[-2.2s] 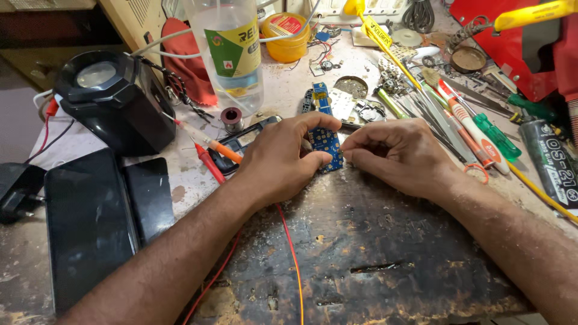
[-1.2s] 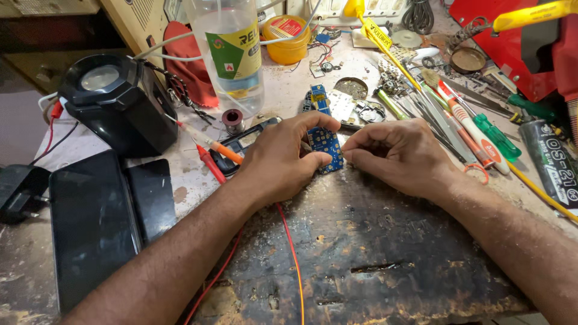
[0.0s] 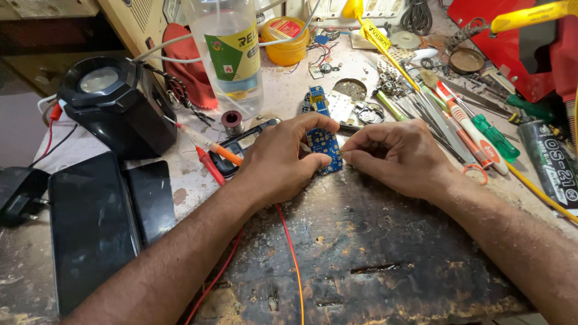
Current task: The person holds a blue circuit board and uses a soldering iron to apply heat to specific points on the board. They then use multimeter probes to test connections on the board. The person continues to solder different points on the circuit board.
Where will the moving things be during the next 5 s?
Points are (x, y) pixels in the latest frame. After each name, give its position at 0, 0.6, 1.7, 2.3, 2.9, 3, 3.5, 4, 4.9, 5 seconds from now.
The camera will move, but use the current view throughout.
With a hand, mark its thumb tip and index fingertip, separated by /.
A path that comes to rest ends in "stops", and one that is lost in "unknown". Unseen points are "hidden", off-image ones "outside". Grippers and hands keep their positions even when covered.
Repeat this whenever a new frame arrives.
left hand: (329, 162)/(332, 130) (328, 162)/(331, 130) (328, 162)/(331, 130) (328, 162)/(331, 129) (328, 163)/(331, 129) (327, 163)/(330, 130) (328, 163)/(331, 130) (333, 154)/(332, 123) (341, 158)/(332, 125) (340, 160)/(333, 126)

